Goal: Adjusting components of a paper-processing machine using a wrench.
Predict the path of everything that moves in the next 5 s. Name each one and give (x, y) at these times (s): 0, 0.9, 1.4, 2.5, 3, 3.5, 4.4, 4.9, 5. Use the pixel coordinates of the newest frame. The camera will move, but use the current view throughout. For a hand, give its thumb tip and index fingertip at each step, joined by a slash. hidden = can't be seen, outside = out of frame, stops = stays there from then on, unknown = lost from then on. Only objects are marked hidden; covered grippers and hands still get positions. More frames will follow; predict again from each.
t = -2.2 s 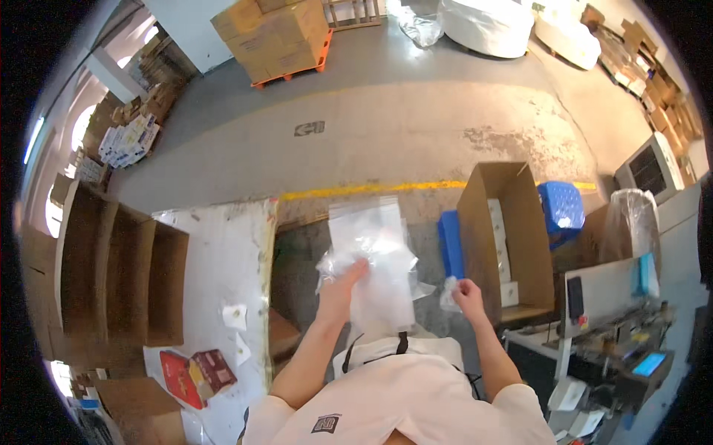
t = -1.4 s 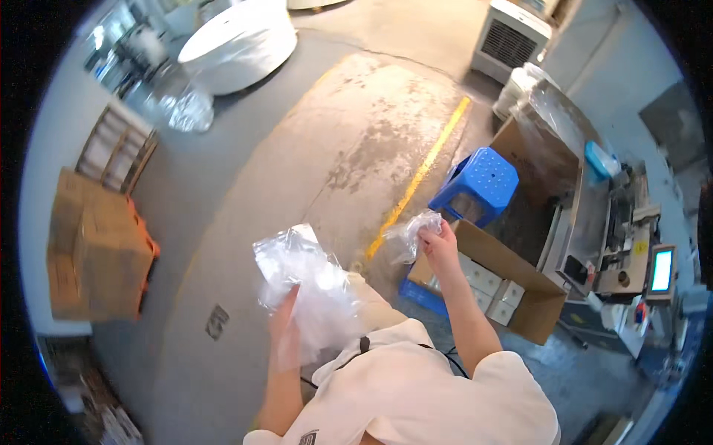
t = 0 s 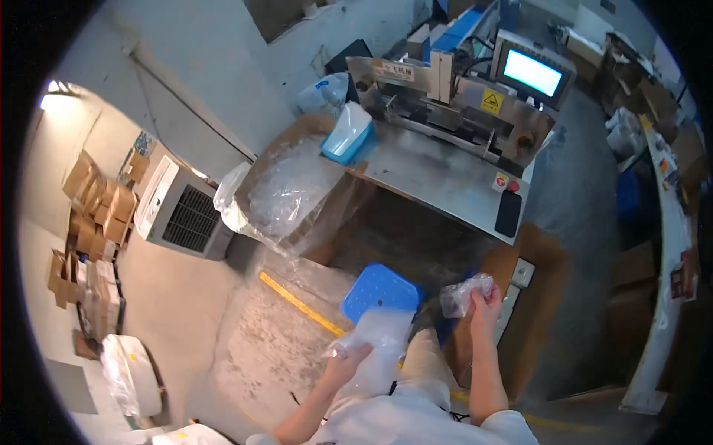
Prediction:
stack of clear plastic bags: (373, 347) (379, 252) (381, 218) (370, 208) (425, 172) (466, 201) (427, 190) (400, 178) (417, 164)
crumpled clear plastic scrap: (465, 295) (296, 130) hidden hidden hidden hidden hidden hidden hidden
left hand: (373, 350)/(371, 346) (370, 210)/(374, 211) (380, 220)/(373, 233) (365, 210)/(369, 210) (417, 171)/(421, 170) (464, 187)/(470, 190) (425, 179)/(433, 183) (410, 150)/(417, 129) (413, 151)/(416, 129)
right hand: (480, 291)/(490, 281) (306, 134)/(306, 123) (370, 124)/(377, 121) (372, 121)/(382, 108) (463, 192)/(452, 189) (474, 205)/(482, 197) (432, 187)/(439, 184) (435, 170)/(435, 158) (438, 173)/(436, 160)

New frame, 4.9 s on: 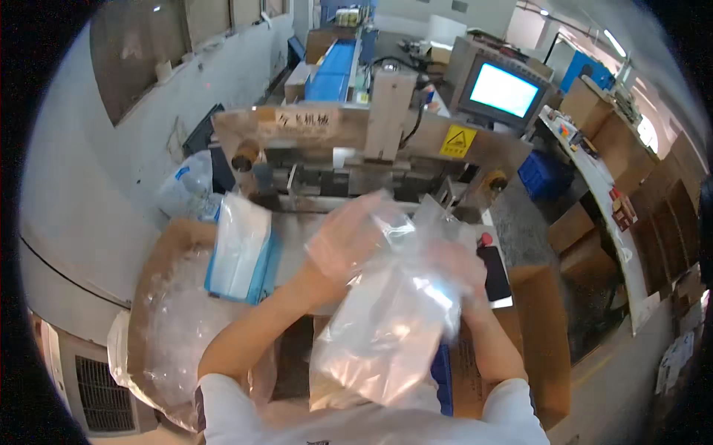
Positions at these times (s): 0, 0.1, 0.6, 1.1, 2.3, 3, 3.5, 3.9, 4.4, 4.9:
stack of clear plastic bags: (384, 317) (401, 279) (406, 282) (371, 281) (220, 189) (243, 225) (234, 235) (247, 231) (235, 236) (235, 236)
single clear plastic bag: (446, 239) (455, 236) (463, 238) (438, 234) (417, 248) (417, 247) (410, 246) (424, 247) (407, 269) (402, 273)
left hand: (375, 255)/(392, 215) (374, 251)/(382, 214) (372, 236)/(394, 253) (381, 235)/(388, 251) (200, 192)/(196, 186) (236, 235)/(219, 228) (226, 237)/(214, 222) (240, 218)/(212, 216) (362, 278)/(354, 222) (393, 283)/(393, 278)
right hand: (437, 278)/(430, 258) (442, 280)/(440, 264) (442, 287)/(441, 276) (426, 271)/(415, 259) (416, 279)/(414, 273) (417, 279)/(416, 273) (410, 279)/(409, 271) (426, 276)/(421, 274) (428, 263)/(411, 272) (428, 264)/(425, 260)

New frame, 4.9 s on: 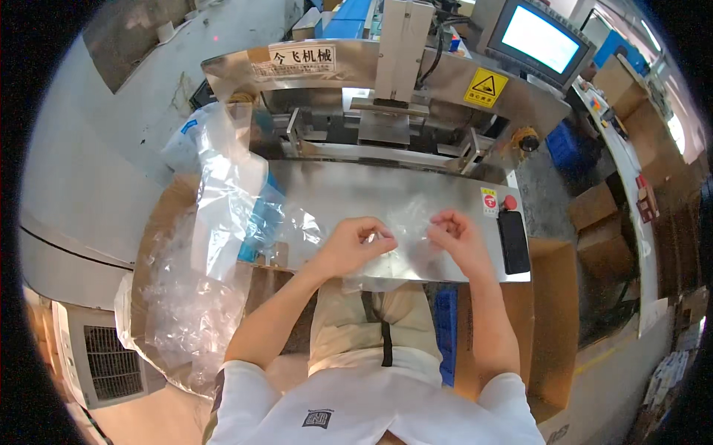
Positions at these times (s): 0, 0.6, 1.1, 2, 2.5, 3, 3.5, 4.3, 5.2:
single clear plastic bag: (407, 236) (414, 246) (398, 240) (378, 181) (379, 183) (374, 170) (378, 157) (391, 194) hidden
left hand: (394, 247)/(395, 242) (407, 249)/(408, 207) (369, 224)/(362, 219) (374, 135)/(368, 131) (392, 249)/(374, 225) (390, 246)/(374, 225) (387, 245)/(364, 216) (388, 265)/(389, 255) (216, 316)/(218, 314)
right hand: (436, 228)/(434, 223) (427, 249)/(432, 245) (438, 234)/(442, 231) (399, 150)/(400, 138) (385, 156)/(390, 139) (388, 151)/(395, 135) (394, 139)/(398, 122) (413, 230)/(425, 207) (315, 256)/(314, 231)

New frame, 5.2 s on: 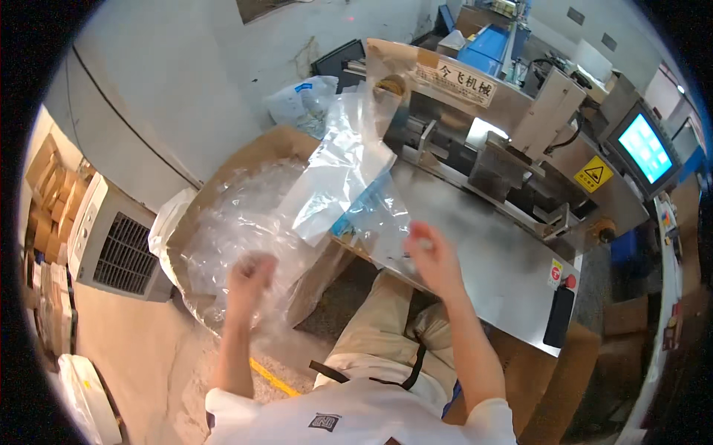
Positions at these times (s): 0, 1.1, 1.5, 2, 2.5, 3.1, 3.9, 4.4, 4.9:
stack of clear plastic bags: (340, 169) (340, 169) (340, 169) (340, 169) (340, 169) (346, 164) (342, 176) (344, 176) (496, 207)
single clear plastic bag: (384, 222) (466, 281) (462, 279) (379, 157) (362, 187) hidden hidden hidden hidden
left hand: (282, 266)/(284, 265) (466, 269)/(468, 256) (455, 261)/(455, 232) (328, 161)/(328, 155) (310, 174)/(284, 158) (353, 144)/(340, 139) (350, 161)/(340, 145) (345, 163)/(342, 155) (480, 228)/(478, 208)
right hand: (407, 255)/(414, 233) (493, 302)/(498, 288) (492, 306)/(495, 289) (462, 268)/(468, 245) (455, 288)/(458, 269) (371, 209)/(379, 201) (368, 226)/(376, 210) (374, 224)/(380, 213) (502, 280)/(509, 265)

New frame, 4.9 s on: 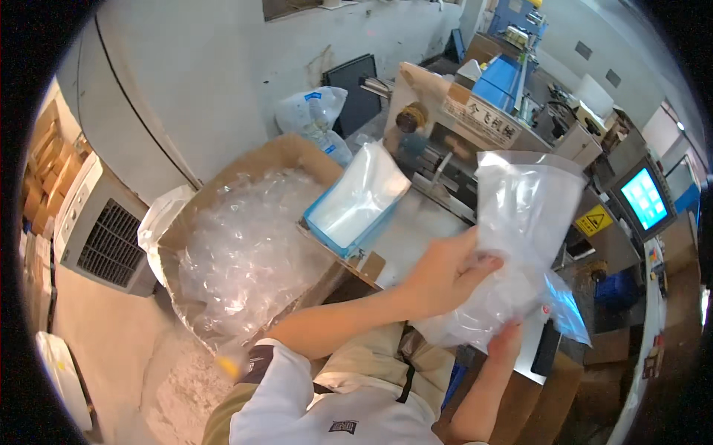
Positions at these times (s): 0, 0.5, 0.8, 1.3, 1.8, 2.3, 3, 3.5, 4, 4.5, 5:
stack of clear plastic bags: (513, 250) (469, 303) (485, 313) (483, 307) (472, 295) (466, 287) stops
left hand: (497, 269)/(496, 250) (466, 287)/(446, 300) (471, 307)/(459, 286) (464, 288)/(474, 267) (468, 282)/(476, 259) (462, 277)/(466, 248) (462, 284)/(460, 256) (451, 274)/(451, 260) (444, 270)/(443, 265) (437, 275)/(441, 270) (466, 253)/(461, 248)
right hand: (500, 312)/(507, 298) (487, 321)/(491, 311) (500, 309)/(506, 293) (505, 335)/(520, 323) (500, 317)/(511, 302) (493, 311)/(506, 297) (505, 318)/(512, 309) (509, 317)/(514, 309) (509, 318)/(514, 309) (504, 325)/(513, 312) (499, 330)/(511, 314)

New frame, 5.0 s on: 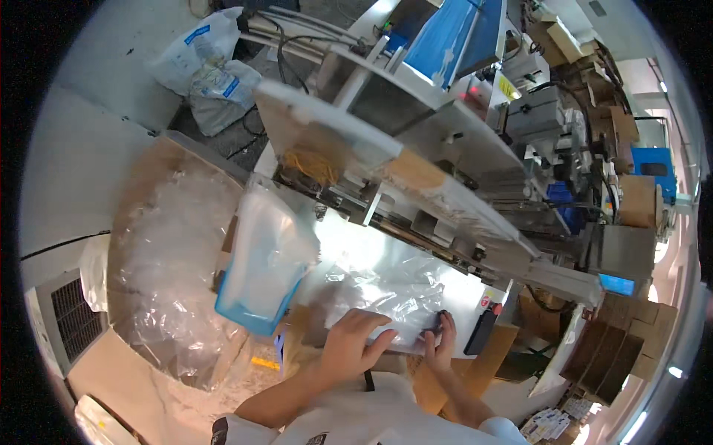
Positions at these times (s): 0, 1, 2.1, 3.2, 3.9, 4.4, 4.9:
small metal hex wrench: hidden hidden (556, 312) (590, 300) (573, 304) (553, 314) hidden
left hand: (394, 335)/(389, 323) (395, 329)/(388, 316) (462, 340)/(455, 321) (469, 358)/(465, 340) (568, 316)/(556, 316) (562, 190)/(566, 146) (582, 150)/(564, 129)
right hand: (433, 334)/(446, 318) (428, 334)/(442, 319) (548, 320)/(551, 316) (586, 306)/(589, 298) (576, 311)/(578, 304) (545, 324)/(546, 318) (496, 334)/(495, 331)

